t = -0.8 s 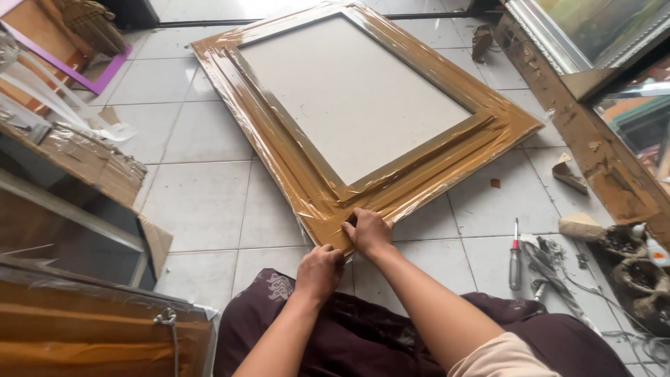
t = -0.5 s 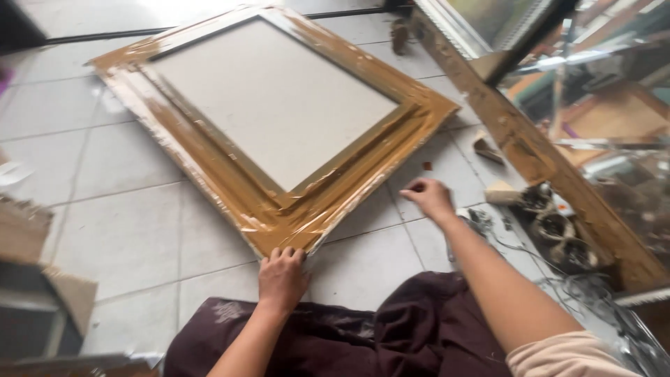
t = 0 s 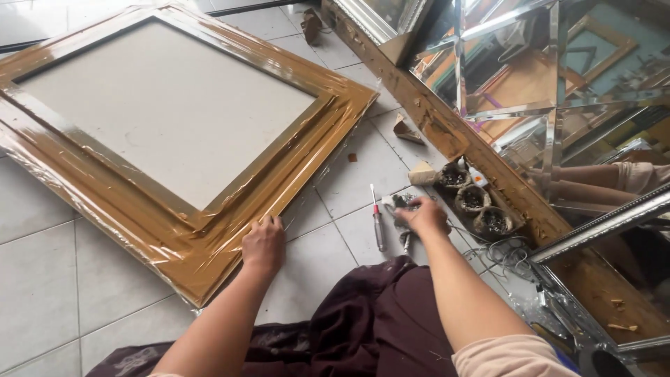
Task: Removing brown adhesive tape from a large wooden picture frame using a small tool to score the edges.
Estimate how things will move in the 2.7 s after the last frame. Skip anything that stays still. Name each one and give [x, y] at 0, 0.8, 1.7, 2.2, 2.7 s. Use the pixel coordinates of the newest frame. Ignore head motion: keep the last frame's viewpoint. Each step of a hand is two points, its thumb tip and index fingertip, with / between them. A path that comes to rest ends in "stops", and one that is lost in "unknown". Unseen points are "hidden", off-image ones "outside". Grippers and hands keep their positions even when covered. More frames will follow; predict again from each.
large wooden picture frame with brown tape: [167, 126] [166, 133] [162, 147] stops
gray cloth rag: [405, 217] [441, 170] [323, 247] [307, 251] [307, 252]
left hand: [272, 244]/[274, 228] [254, 253]/[259, 249] [234, 194]/[233, 208] [308, 223]/[313, 224] [283, 195]/[310, 221]
right hand: [397, 213]/[408, 207] [435, 152]/[450, 142] [310, 251]/[322, 259] [296, 203]/[302, 231] [312, 212]/[314, 203]

